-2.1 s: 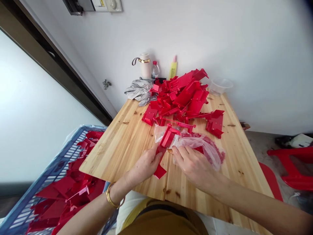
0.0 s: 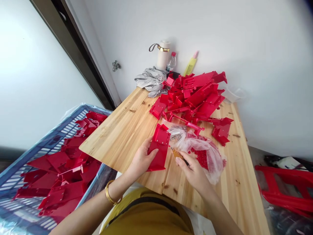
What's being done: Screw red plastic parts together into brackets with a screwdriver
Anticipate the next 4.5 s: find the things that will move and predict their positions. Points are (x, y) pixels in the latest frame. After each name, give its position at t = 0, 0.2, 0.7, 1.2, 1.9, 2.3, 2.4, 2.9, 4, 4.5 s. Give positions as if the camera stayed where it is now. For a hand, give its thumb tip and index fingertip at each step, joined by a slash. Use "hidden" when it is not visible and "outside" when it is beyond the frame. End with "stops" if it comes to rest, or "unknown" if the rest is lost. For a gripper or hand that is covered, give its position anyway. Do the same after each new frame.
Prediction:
wooden-handled screwdriver: (178, 155) (177, 155) (173, 160) (177, 167) (194, 165) (187, 157) (185, 155) (180, 156) (162, 154) (163, 150)
red plastic bracket panel: (159, 147) (154, 146) (152, 146) (152, 146) (152, 146) (152, 146) (152, 146) (152, 146) (151, 148) (156, 148)
left hand: (158, 149)/(157, 137) (151, 148)/(149, 135) (166, 152)/(168, 152) (163, 160)/(167, 156) (172, 141)/(173, 143) (178, 138)/(177, 142) (180, 140)/(177, 143) (175, 147)/(172, 145) (149, 151)/(152, 146) (154, 149)/(159, 148)
right hand: (177, 157)/(172, 153) (176, 157)/(171, 154) (174, 163)/(168, 156) (178, 170)/(171, 161) (193, 168)/(187, 162) (187, 160)/(181, 154) (185, 158)/(180, 152) (180, 159)/(175, 152) (163, 156)/(158, 151) (172, 156)/(164, 148)

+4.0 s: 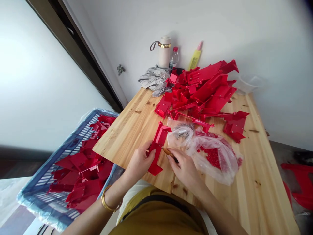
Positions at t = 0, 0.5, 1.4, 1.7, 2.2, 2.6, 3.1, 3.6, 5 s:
wooden-handled screwdriver: (169, 153) (170, 149) (186, 174) (223, 174) (220, 176) (203, 166) (200, 162) (200, 160) (205, 154)
red plastic bracket panel: (157, 148) (162, 147) (143, 123) stops
left hand: (155, 150)/(158, 146) (160, 148)/(165, 148) (144, 113)/(144, 111) (199, 150)/(200, 152) (203, 151)/(202, 153) (196, 148)/(195, 149) (190, 149)/(189, 149) (180, 137)/(181, 138) (194, 120)/(193, 119)
right hand: (170, 156)/(165, 151) (180, 155)/(170, 147) (184, 177)/(177, 172) (221, 177)/(212, 170) (219, 178)/(209, 169) (201, 169)/(196, 158) (198, 164)/(194, 156) (198, 162)/(193, 155) (204, 155)/(198, 147)

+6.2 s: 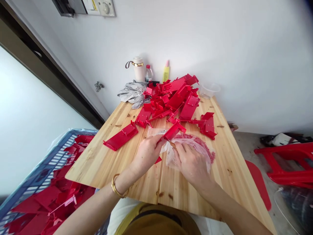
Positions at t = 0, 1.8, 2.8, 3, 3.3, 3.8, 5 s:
wooden-handled screwdriver: (173, 145) (167, 180) (193, 172) (192, 172) (195, 171) (190, 173) (183, 164)
red plastic bracket panel: (165, 138) (117, 130) (120, 130) stops
left hand: (164, 141)/(168, 140) (115, 122)/(118, 121) (178, 152)/(177, 154) (180, 151)/(178, 152) (182, 156)/(185, 156) (178, 163)/(181, 162) (170, 147)/(169, 149)
right hand: (176, 148)/(176, 147) (164, 182)/(161, 180) (191, 173)/(187, 171) (190, 173)/(187, 169) (192, 172)/(189, 166) (187, 174)/(184, 167) (182, 164)/(179, 159)

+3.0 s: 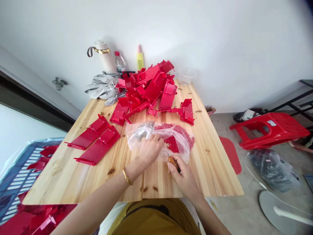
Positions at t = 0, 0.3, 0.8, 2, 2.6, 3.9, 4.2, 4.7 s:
wooden-handled screwdriver: (173, 161) (174, 160) (170, 163) (163, 156) (160, 156) (157, 159) (157, 158) (153, 159)
left hand: (161, 143)/(160, 144) (160, 149)/(163, 149) (157, 157)/(159, 156) (148, 142)/(148, 144) (150, 148)/(149, 150) (147, 159)/(150, 159) (144, 154)/(151, 152) (141, 152)/(143, 147)
right hand: (170, 163)/(168, 160) (171, 162)/(168, 157) (167, 165)/(164, 159) (161, 157)/(159, 152) (157, 157)/(155, 152) (158, 160)/(156, 157) (155, 159)/(153, 155) (151, 161)/(148, 156)

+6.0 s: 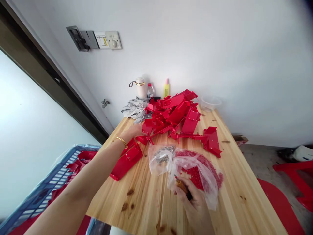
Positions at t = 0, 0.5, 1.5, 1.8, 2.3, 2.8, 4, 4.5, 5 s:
wooden-handled screwdriver: (182, 187) (179, 180) (161, 165) (163, 167) (158, 188) (123, 180) (200, 205) (187, 189) (183, 187)
red plastic bracket panel: (147, 129) (149, 134) (156, 152) (160, 153) (123, 143) (123, 146) (127, 144) stops
right hand: (178, 187)/(175, 180) (175, 182)/(172, 176) (162, 168)/(161, 162) (160, 165)/(159, 172) (157, 190)/(154, 187) (122, 181)/(123, 185) (199, 204)/(190, 198) (187, 193)/(181, 182) (183, 190)/(179, 179)

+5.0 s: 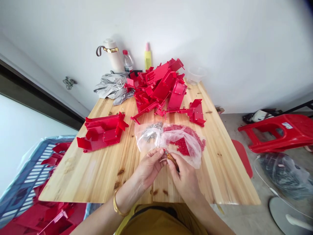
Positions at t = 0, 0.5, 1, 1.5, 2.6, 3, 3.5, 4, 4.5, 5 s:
wooden-handled screwdriver: (171, 159) (170, 157) (174, 157) (170, 158) (172, 164) (179, 161) (172, 159) (162, 155) (164, 157) (169, 156)
left hand: (164, 151)/(165, 151) (165, 152)/(166, 150) (159, 150)/(161, 147) (167, 153)/(166, 152) (162, 159)/(164, 157) (153, 139)/(155, 140) (153, 138)/(155, 139) (155, 148)/(154, 150) (156, 150)/(156, 152) (155, 146)/(158, 144)
right hand: (171, 161)/(166, 153) (171, 160)/(167, 151) (174, 154)/(167, 158) (169, 158)/(164, 159) (170, 166)/(165, 161) (180, 159)/(171, 160) (171, 159)/(165, 156) (162, 158)/(157, 155) (164, 160)/(160, 154) (167, 156)/(163, 151)

